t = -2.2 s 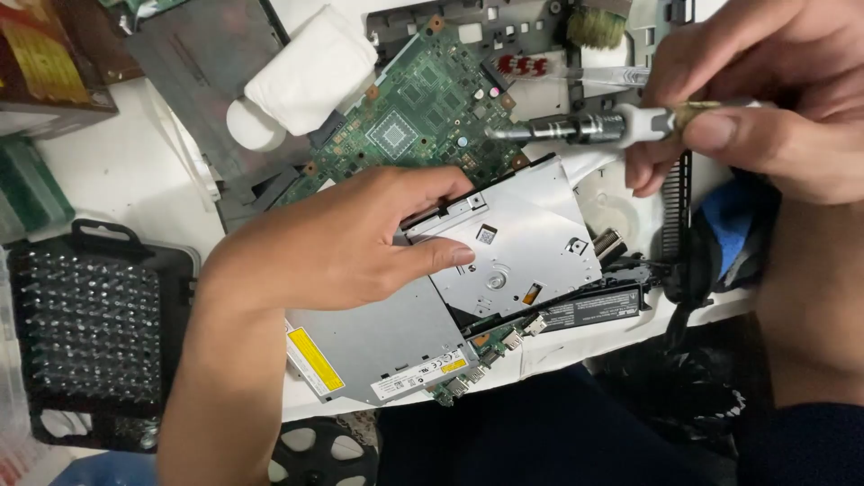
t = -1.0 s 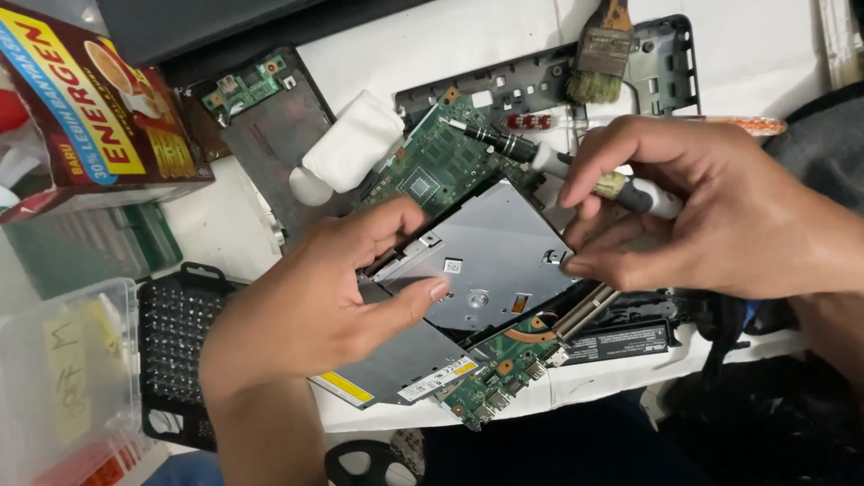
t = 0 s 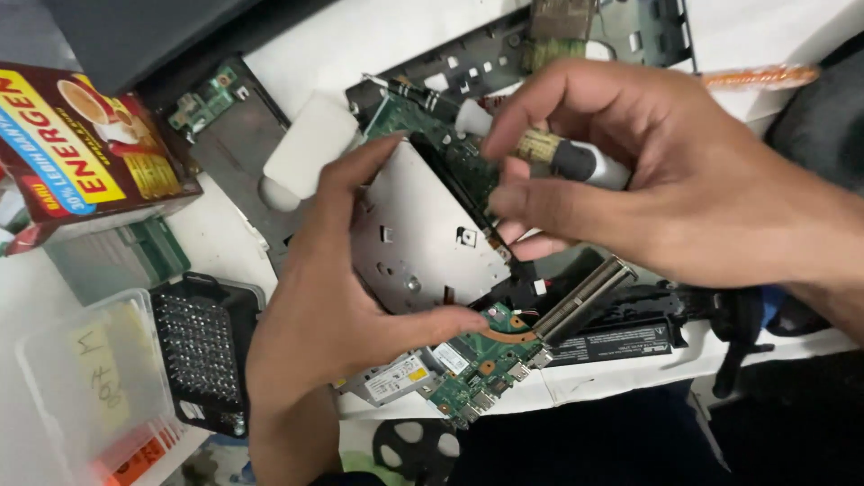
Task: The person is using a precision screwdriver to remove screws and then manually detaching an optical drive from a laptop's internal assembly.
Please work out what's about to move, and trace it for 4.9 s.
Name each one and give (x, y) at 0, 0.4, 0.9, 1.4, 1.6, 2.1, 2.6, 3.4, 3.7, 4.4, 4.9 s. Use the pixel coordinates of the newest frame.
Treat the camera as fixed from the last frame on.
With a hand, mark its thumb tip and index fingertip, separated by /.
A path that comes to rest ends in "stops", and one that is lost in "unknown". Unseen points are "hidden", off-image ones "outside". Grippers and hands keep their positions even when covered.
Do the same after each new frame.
silver laptop optical drive: (412, 263) (404, 266) (395, 288) (389, 300) (392, 291) (386, 293) (406, 269) stops
black and white precision screwdriver: (513, 136) (509, 158) (514, 177) (519, 205) (515, 194) (515, 186) (517, 159) (514, 168) stops
left hand: (479, 319)/(393, 139) (457, 329)/(383, 137) (453, 375)/(381, 150) (457, 397)/(367, 167) (462, 364)/(363, 165) (457, 358)/(367, 162) (476, 328)/(381, 155) (477, 332)/(388, 157) (479, 331)/(389, 157) (482, 336)/(385, 164) (492, 324)/(393, 157)
right hand: (503, 197)/(493, 166) (505, 240)/(483, 183) (509, 289)/(491, 211) (523, 298)/(499, 247) (523, 304)/(496, 232) (523, 294)/(497, 224) (508, 260)/(504, 190) (513, 242)/(496, 192) (507, 251)/(495, 196) (509, 268)/(494, 207) (526, 250)/(494, 203)

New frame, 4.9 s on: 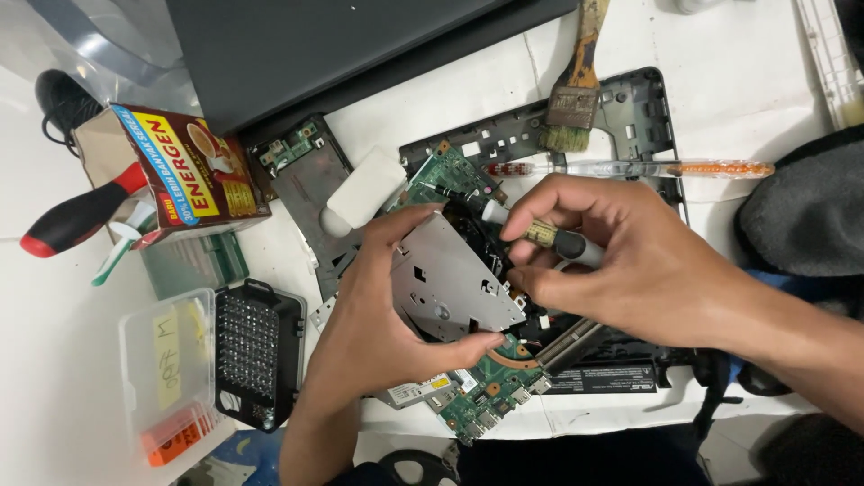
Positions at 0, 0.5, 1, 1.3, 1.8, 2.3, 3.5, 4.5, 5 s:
silver laptop optical drive: (435, 290) (433, 290) (438, 294) (427, 305) (412, 311) (413, 309) (426, 317) (419, 321) (430, 313)
black and white precision screwdriver: (521, 224) (524, 223) (528, 223) (527, 223) (532, 219) (539, 206) (558, 211) (503, 191) (523, 172)
left hand: (495, 341)/(432, 207) (491, 344)/(426, 209) (498, 346)/(442, 191) (449, 286)/(421, 191) (423, 301)/(417, 223) (409, 280)/(422, 234) (437, 273)/(451, 244) (431, 280)/(455, 253) (434, 269)/(455, 221)
right hand: (526, 285)/(504, 247) (515, 262)/(499, 244) (514, 286)/(511, 243) (518, 287)/(514, 246) (533, 278)/(523, 231) (539, 263)/(534, 218) (563, 238)/(556, 232) (566, 334)/(510, 186) (528, 175)/(529, 154)

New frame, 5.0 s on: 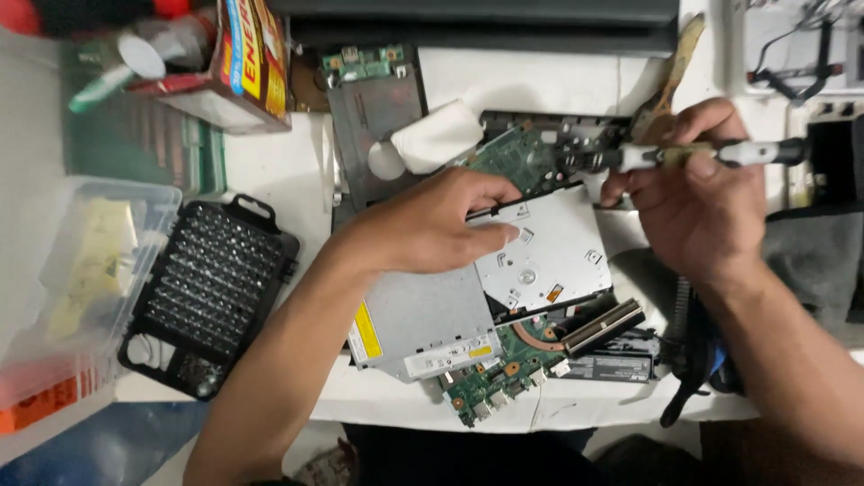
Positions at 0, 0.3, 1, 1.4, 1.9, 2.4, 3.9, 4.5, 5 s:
black and white precision screwdriver: (672, 157) (646, 160) (633, 154) stops
left hand: (517, 233)/(521, 198) (507, 228)/(517, 197) (496, 227)/(493, 240) (498, 226)/(495, 241) (511, 201)/(474, 225) (522, 207)/(510, 238) (517, 204)/(480, 231) (504, 207)/(471, 229) (518, 204)/(487, 236)
right hand: (686, 158)/(680, 143) (663, 145)/(650, 144) (650, 136)/(635, 134) (647, 138)/(633, 136) (647, 138)/(630, 136) (644, 139)/(627, 140) (655, 134)/(637, 132) stops

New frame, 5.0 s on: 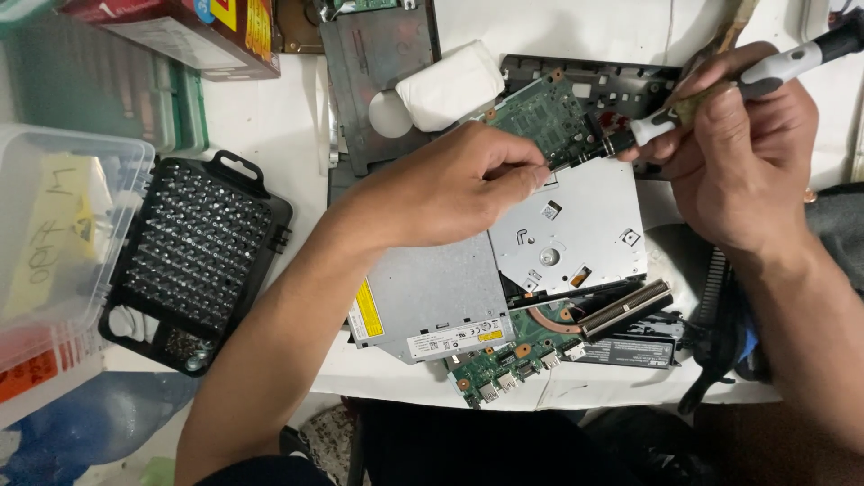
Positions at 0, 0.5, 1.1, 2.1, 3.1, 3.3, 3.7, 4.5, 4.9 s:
black and white precision screwdriver: (686, 112) (688, 111) (699, 126) (633, 71) (631, 78) (627, 61) (612, 61) (627, 51) (657, 74)
left hand: (546, 172)/(508, 209) (548, 177)/(502, 210) (548, 181)/(510, 218) (553, 184)/(530, 220) (542, 178)/(509, 215) (544, 175)/(490, 202) (548, 181)/(541, 177) (550, 183)/(546, 180) (546, 182)/(549, 175)
right hand: (719, 91)/(693, 87) (718, 94)/(690, 90) (728, 122)/(700, 102) (650, 19)/(625, 45) (631, 43)/(613, 71) (629, 16)/(618, 55) (614, 19)/(607, 53) (630, 10)/(627, 41) (646, 59)/(674, 47)

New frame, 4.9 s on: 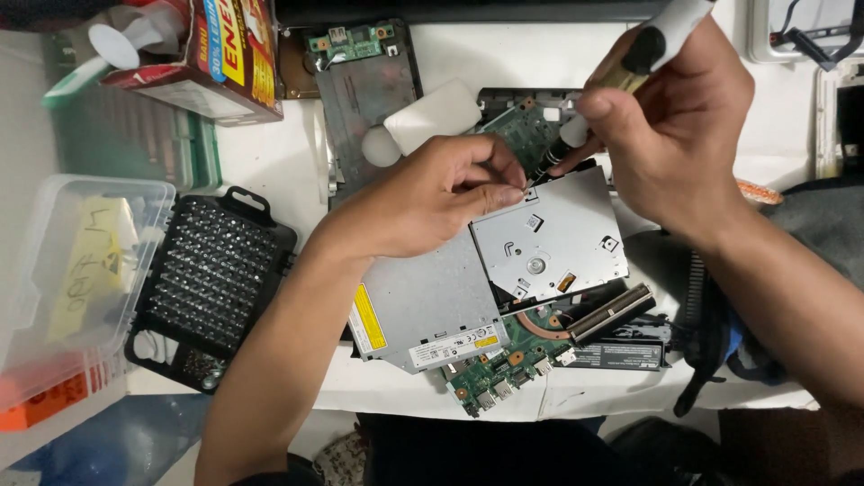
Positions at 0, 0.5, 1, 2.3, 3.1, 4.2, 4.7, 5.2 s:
black and white precision screwdriver: (603, 99) (606, 99) (601, 104) (646, 147) (654, 149) hidden (740, 131) (738, 73)
left hand: (522, 197)/(525, 190) (522, 200)/(525, 191) (519, 201)/(524, 191) (519, 198)/(518, 194) (520, 202)/(520, 197) (510, 200)/(511, 194) (552, 252)/(525, 173) (541, 239)/(518, 183)
right hand: (589, 87)/(617, 75) (593, 94)/(613, 82) (580, 108)/(601, 95) (644, 170)/(673, 116) (647, 181)/(625, 129) unknown

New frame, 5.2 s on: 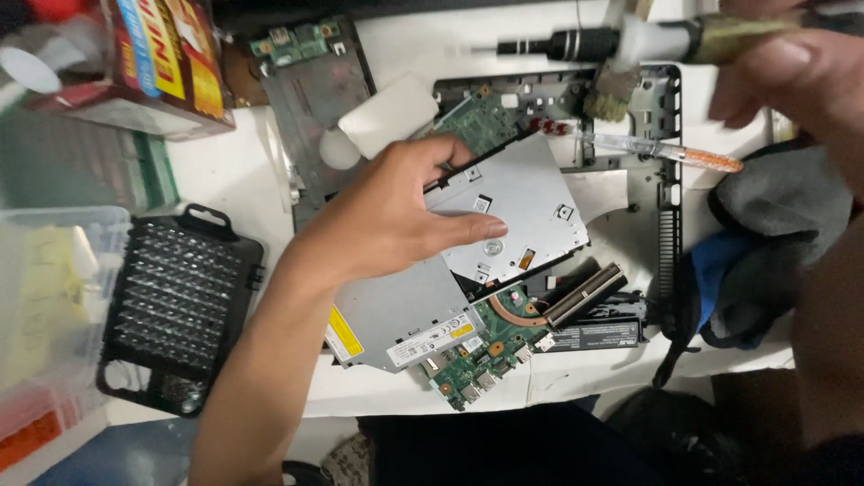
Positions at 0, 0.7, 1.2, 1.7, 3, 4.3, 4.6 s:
silver laptop optical drive: (452, 261) (445, 259) (449, 262) (446, 260) (444, 257) (434, 250) (435, 249)
black and white precision screwdriver: (695, 40) (599, 132) (600, 128) (590, 125) outside (482, 97) (482, 100)
left hand: (508, 227)/(483, 172) (497, 230)/(466, 171) (509, 229)/(470, 185) (501, 223)/(485, 217) (492, 218)/(489, 197) (490, 207)/(495, 170) (490, 207)/(488, 189)
right hand: (749, 59)/(716, 94) (584, 229)/(584, 159) (582, 230)/(579, 160) (578, 225)/(572, 162) outside/(829, 133) (473, 106)/(472, 99) (466, 109)/(473, 103)

